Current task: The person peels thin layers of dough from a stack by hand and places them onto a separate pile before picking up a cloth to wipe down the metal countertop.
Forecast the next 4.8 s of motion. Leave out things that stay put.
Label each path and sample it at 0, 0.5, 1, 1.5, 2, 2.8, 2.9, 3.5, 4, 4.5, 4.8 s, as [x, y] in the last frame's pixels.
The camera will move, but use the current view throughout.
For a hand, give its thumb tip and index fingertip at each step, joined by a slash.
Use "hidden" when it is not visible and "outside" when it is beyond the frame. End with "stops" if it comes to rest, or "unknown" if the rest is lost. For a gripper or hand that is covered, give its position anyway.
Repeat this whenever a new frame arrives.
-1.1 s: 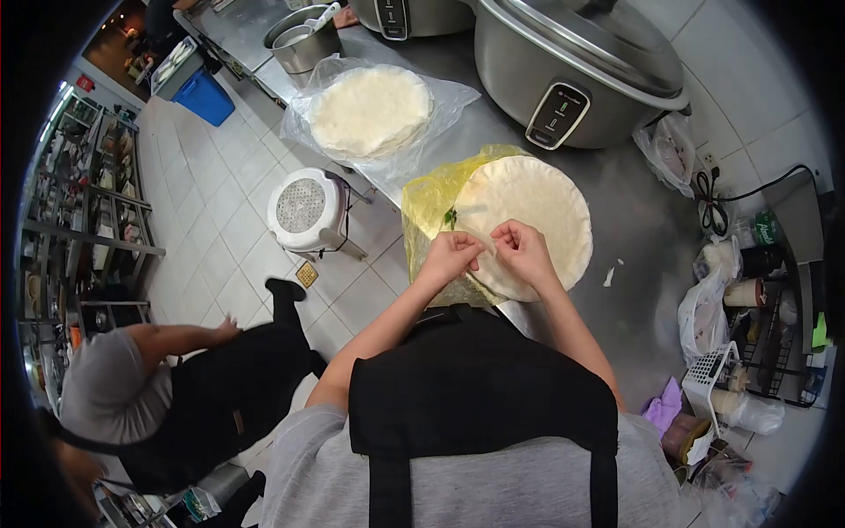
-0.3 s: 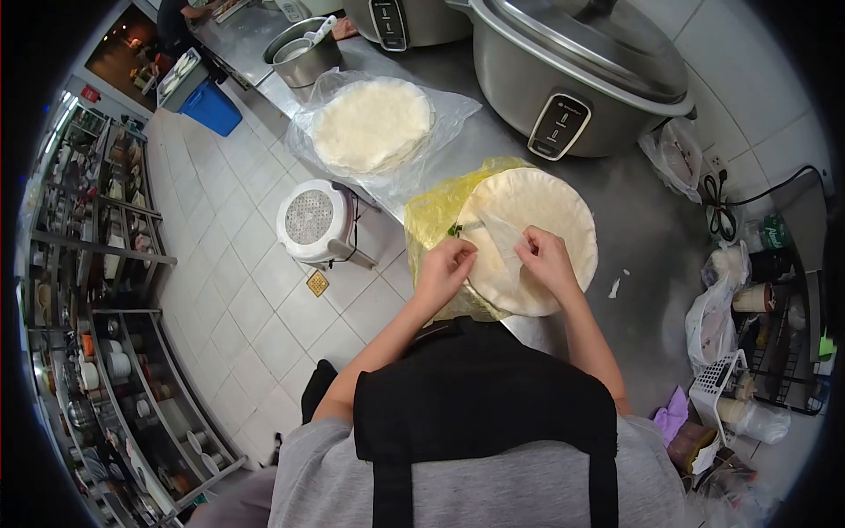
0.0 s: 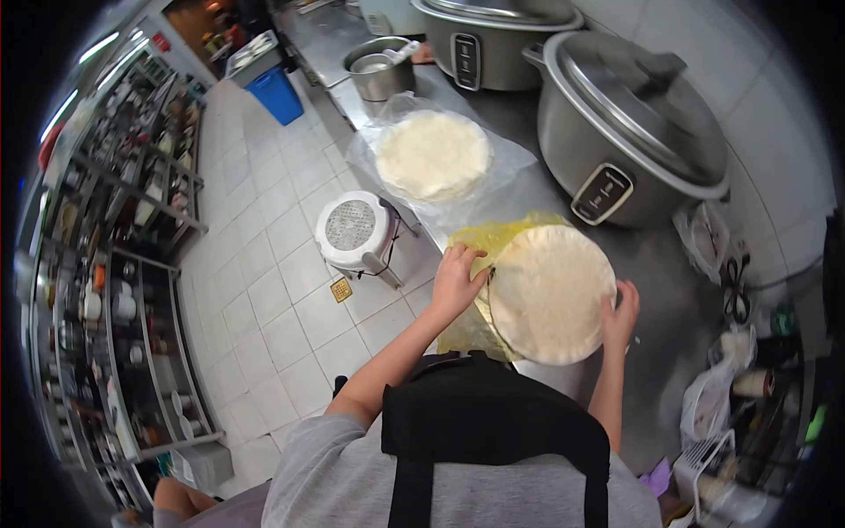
stack of dough sheets on yellow plastic bag: [547, 293] [538, 293] [324, 224] [230, 217] [177, 161] [229, 71] [227, 71] [217, 64] [200, 82] hidden hidden
pink cleaning cloth: [422, 54] [422, 54] [422, 54] [422, 54] [422, 54] [422, 54] [428, 42] [394, 65] [290, 39] [377, 29] [304, 35]
left hand: [484, 272]/[481, 256] [483, 290]/[492, 292] [282, 267]/[302, 251] [210, 246]/[223, 236] [164, 186]/[174, 179] [204, 89]/[219, 82] [202, 89]/[216, 82] [198, 79]/[208, 74] [184, 95]/[193, 91] unknown
right hand: [607, 297]/[621, 283] [587, 303]/[589, 289] [368, 217]/[376, 197] [318, 191]/[319, 193] [266, 103]/[268, 105] [374, 52]/[386, 50] [396, 40]/[406, 34] [374, 49]/[382, 43] [289, 34]/[290, 36] [358, 19]/[362, 20] [297, 31]/[296, 33]

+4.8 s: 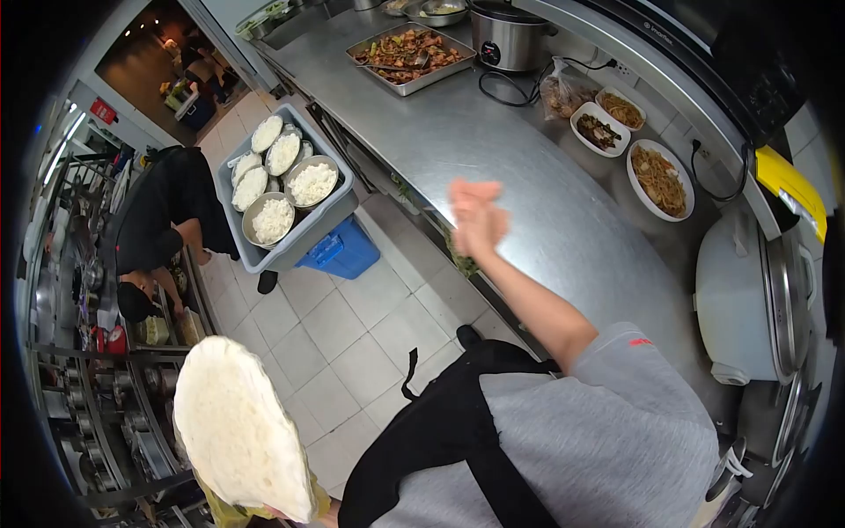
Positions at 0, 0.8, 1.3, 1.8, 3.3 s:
stack of dough sheets on yellow plastic bag: hidden [278, 436] [267, 395] [237, 344] [231, 259]
pink cleaning cloth: [475, 203] [541, 176] [625, 249] [674, 304] [477, 81]
right hand: [470, 202]/[464, 205] [503, 187]/[513, 184] [363, 232]/[365, 231] [656, 276]/[654, 271] [454, 92]/[466, 95]

